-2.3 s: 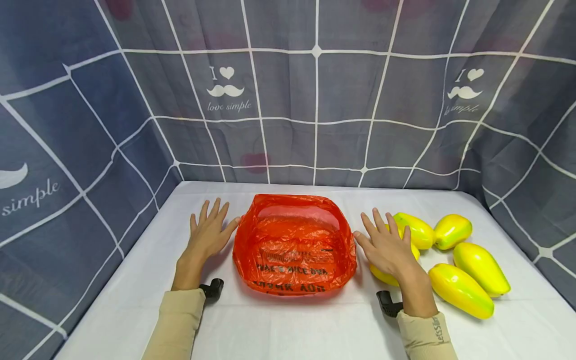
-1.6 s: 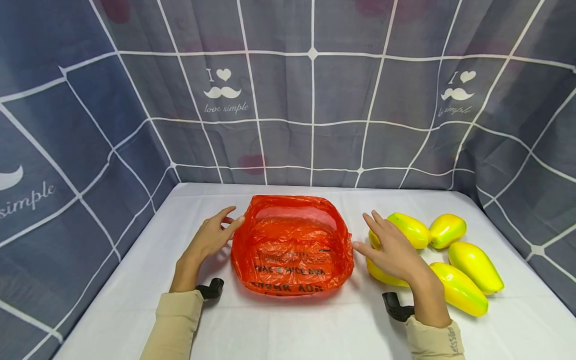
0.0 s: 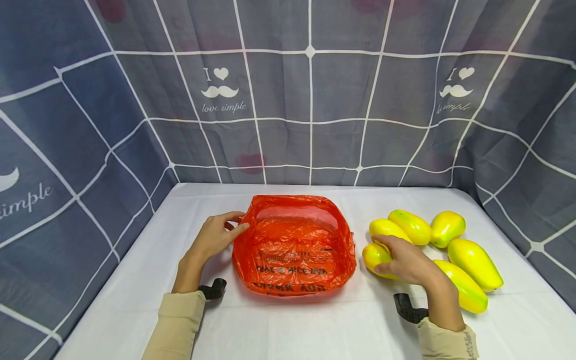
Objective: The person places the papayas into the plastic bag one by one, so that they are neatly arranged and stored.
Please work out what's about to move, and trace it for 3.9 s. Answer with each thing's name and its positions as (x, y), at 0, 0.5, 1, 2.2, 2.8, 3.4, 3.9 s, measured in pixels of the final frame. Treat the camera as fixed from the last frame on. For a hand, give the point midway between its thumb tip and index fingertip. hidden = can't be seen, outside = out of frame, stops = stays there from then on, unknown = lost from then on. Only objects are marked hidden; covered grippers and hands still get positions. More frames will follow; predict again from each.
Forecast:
yellow-green papaya: (383, 262) (382, 261) (382, 261) (380, 228) (351, 218) (311, 216) (288, 208)
right hand: (374, 257) (374, 257) (374, 258) (378, 222) (349, 219) (308, 217) (287, 208)

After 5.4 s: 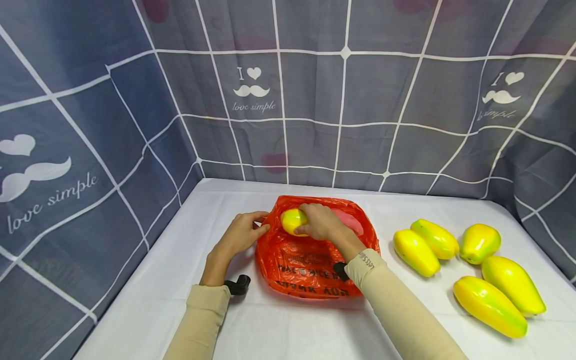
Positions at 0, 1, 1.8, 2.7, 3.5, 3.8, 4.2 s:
right hand: (295, 222) (295, 224) (298, 225) (320, 228) (372, 237) (382, 237) (403, 236)

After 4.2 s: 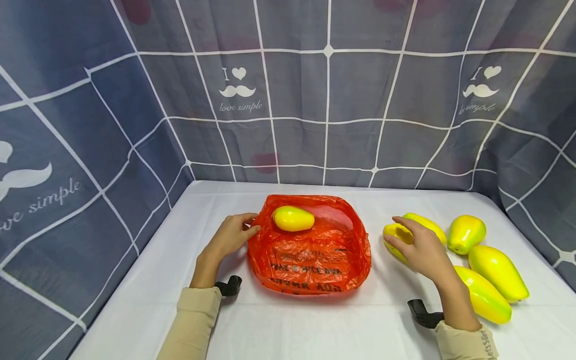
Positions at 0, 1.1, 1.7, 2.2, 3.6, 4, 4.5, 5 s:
yellow-green papaya: (401, 243) (401, 250) (401, 254) (401, 255) (400, 252) (401, 247) (398, 236) (389, 229)
right hand: (390, 230) (396, 234) (394, 243) (393, 245) (395, 243) (398, 238) (399, 228) (387, 225)

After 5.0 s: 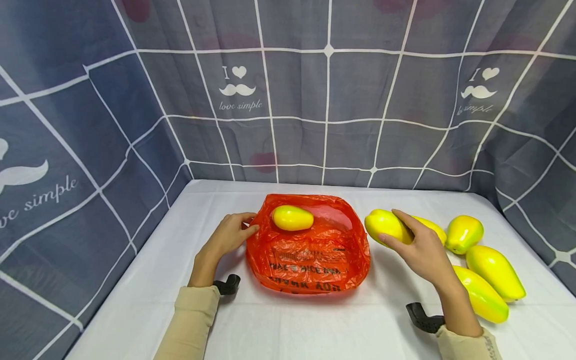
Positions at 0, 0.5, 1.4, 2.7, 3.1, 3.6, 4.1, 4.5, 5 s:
yellow-green papaya: (389, 228) (379, 225) (327, 215) (287, 223) (285, 231) (283, 236) stops
right hand: (387, 224) (379, 221) (326, 211) (279, 222) (277, 228) (274, 234) stops

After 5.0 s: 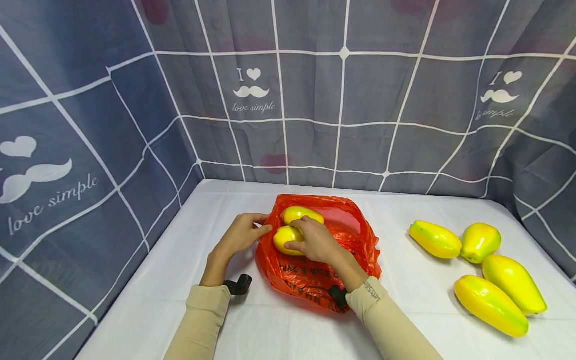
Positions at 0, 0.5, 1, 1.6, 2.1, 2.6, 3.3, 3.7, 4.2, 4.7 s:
right hand: (285, 237) (288, 236) (309, 232) (344, 236) (371, 237) (400, 240) (425, 236) (429, 230) (431, 226) (427, 229)

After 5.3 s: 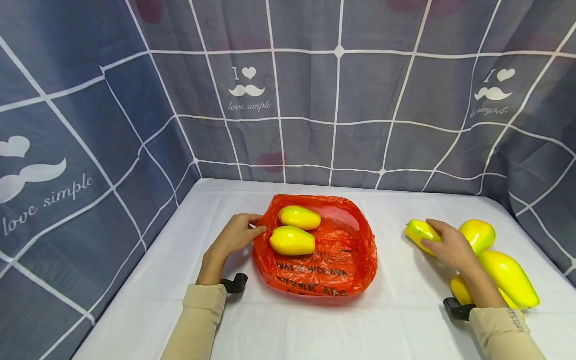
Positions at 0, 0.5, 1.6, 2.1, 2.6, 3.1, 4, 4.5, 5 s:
yellow-green papaya: (428, 238) (424, 240) (424, 241) (420, 237) (417, 237) (411, 234) (390, 236) (364, 237) (335, 240)
right hand: (425, 231) (419, 232) (420, 235) (419, 230) (414, 231) (411, 229) (387, 236) (360, 237) (328, 241)

